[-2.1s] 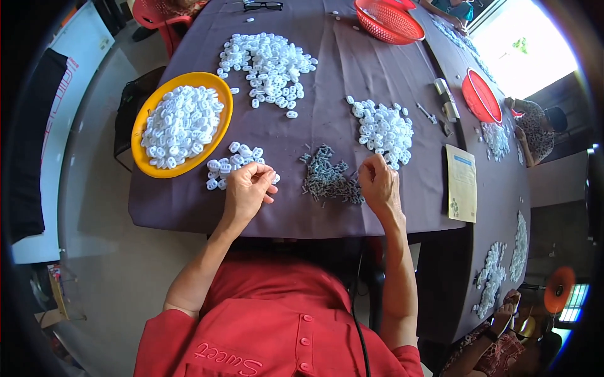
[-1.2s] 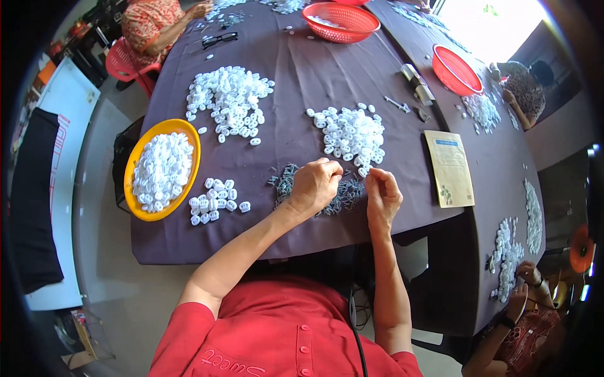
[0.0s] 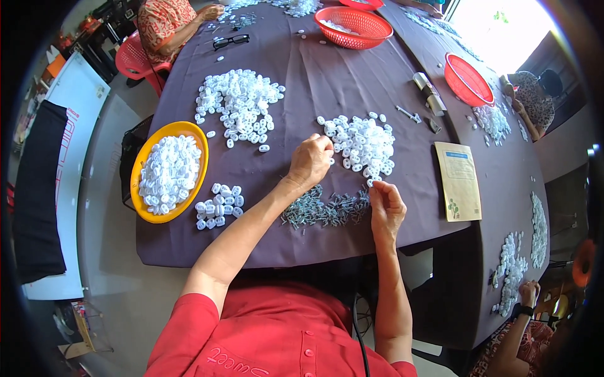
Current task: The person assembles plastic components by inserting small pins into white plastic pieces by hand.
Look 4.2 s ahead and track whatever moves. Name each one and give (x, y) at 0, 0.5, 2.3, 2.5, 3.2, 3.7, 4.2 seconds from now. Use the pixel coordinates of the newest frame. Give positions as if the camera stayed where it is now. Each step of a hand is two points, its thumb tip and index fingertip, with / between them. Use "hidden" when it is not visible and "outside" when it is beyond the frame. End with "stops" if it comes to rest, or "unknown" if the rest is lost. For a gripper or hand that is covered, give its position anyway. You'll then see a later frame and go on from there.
white oval plastic shell: hidden (313, 200) (308, 221) stops
left hand: (330, 149)/(328, 148) (310, 195)/(312, 191) (305, 219)/(308, 219) stops
right hand: (372, 189)/(373, 185) (350, 201)/(347, 199) (316, 223)/(314, 218) (315, 224)/(313, 220) (315, 225)/(313, 225) stops

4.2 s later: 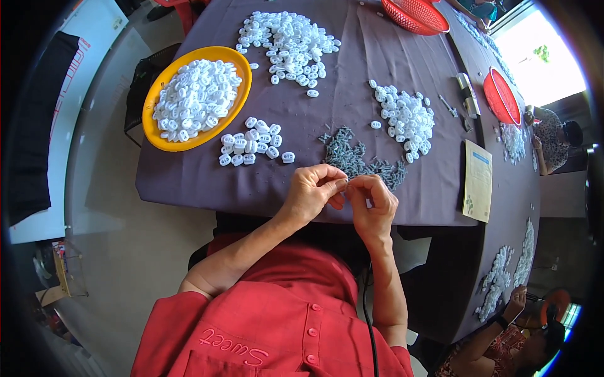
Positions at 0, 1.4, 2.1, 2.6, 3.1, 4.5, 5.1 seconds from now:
right hand: (355, 188)/(354, 185) (353, 185)/(354, 179) (352, 185)/(352, 181) (354, 188)/(354, 181) (351, 186)/(352, 183) (346, 185)/(346, 181) (378, 125)/(381, 123)

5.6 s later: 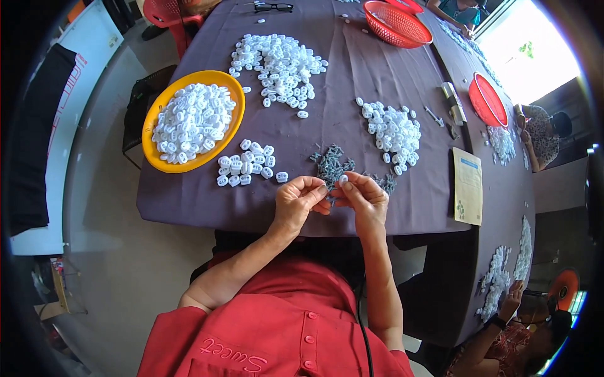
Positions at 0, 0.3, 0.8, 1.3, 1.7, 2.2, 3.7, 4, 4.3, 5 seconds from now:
white oval plastic cap: (343, 178) (337, 182) (336, 183) (334, 183) (337, 185) (339, 188) (333, 194) stops
right hand: (348, 181)/(346, 173) (342, 187)/(341, 178) (340, 187)/(339, 178) (337, 190)/(336, 178) (339, 194)/(338, 176) (334, 195)/(337, 177) (331, 195)/(333, 183) (329, 197)/(331, 186) (329, 197)/(331, 188) (333, 196)/(335, 183)

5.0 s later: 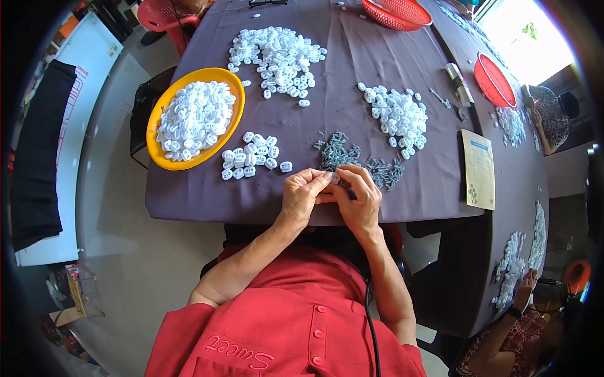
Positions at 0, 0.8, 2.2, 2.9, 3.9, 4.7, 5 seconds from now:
white oval two-hole plastic piece: hidden hidden hidden hidden (386, 140) (340, 176) (345, 180)
left hand: (327, 173)/(332, 177) (327, 172)/(332, 177) (291, 158)/(298, 163) (282, 151)/(274, 155) (381, 142)/(375, 140) (341, 179)/(343, 171) (342, 182)/(343, 175)
right hand: (339, 183)/(341, 170) (338, 186)/(339, 173) (404, 149)/(405, 150) (415, 157)/(419, 157) (410, 156)/(412, 152) (347, 180)/(348, 175) (353, 181)/(353, 177)

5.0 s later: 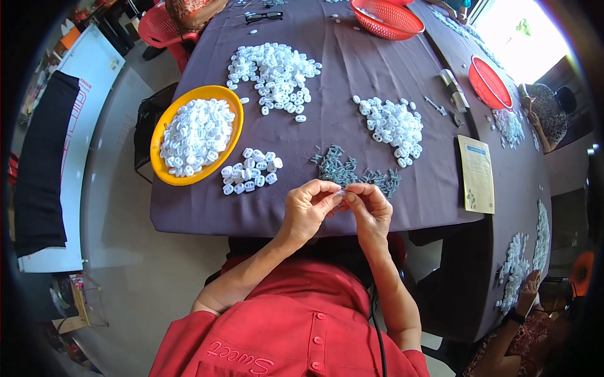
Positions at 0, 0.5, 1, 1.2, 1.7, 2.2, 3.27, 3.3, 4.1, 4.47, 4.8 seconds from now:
white oval two-hole plastic piece: (341, 192) (322, 192) stops
white oval plastic piece: hidden hidden hidden hidden hidden hidden hidden hidden (372, 146) (355, 186) (353, 195)
left hand: (339, 194)/(340, 188) (318, 188)/(318, 184) (318, 191)/(316, 184) (325, 196)/(320, 186) (323, 200)/(322, 192) (352, 160)/(352, 158) (361, 129)/(361, 126) (363, 129)/(362, 126) (370, 154)/(372, 148) (350, 180)/(351, 177) (348, 190)/(352, 189)
right hand: (349, 193)/(349, 189) (365, 188)/(366, 186) (369, 188)/(371, 184) (373, 188)/(375, 183) (374, 185)/(376, 180) (366, 192)/(370, 188) (366, 189)/(368, 187) (366, 189)/(368, 187) (367, 191)/(370, 188) (364, 192)/(366, 187) (361, 196)/(362, 193)

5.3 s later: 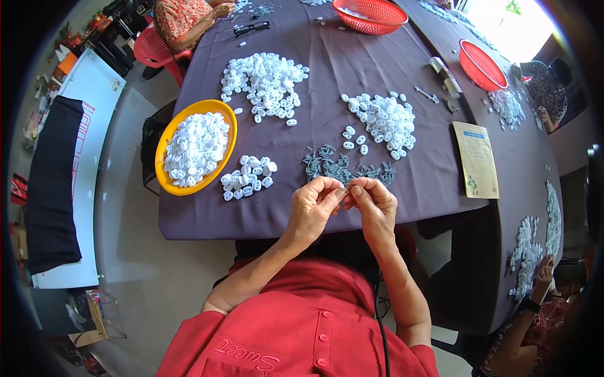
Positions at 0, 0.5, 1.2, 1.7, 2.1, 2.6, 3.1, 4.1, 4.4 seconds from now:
white oval plastic piece: (345, 190) (343, 192) (342, 193) (338, 194) (339, 193) (337, 192) (308, 176) (270, 167) (270, 167)
left hand: (343, 188)/(344, 189) (341, 192)/(341, 194) (342, 191)/(342, 196) (336, 189)/(338, 194) (336, 192)/(335, 194) (334, 189)/(334, 190) (307, 176)/(309, 177) (303, 182)/(307, 185) (315, 182)/(319, 184)
right hand: (355, 187)/(351, 184) (351, 189)/(347, 187) (349, 191)/(345, 191) (347, 190)/(343, 188) (346, 193)/(344, 195) (345, 191)/(341, 183) (348, 189)/(345, 184) (324, 193)/(325, 189) (331, 195)/(329, 192)

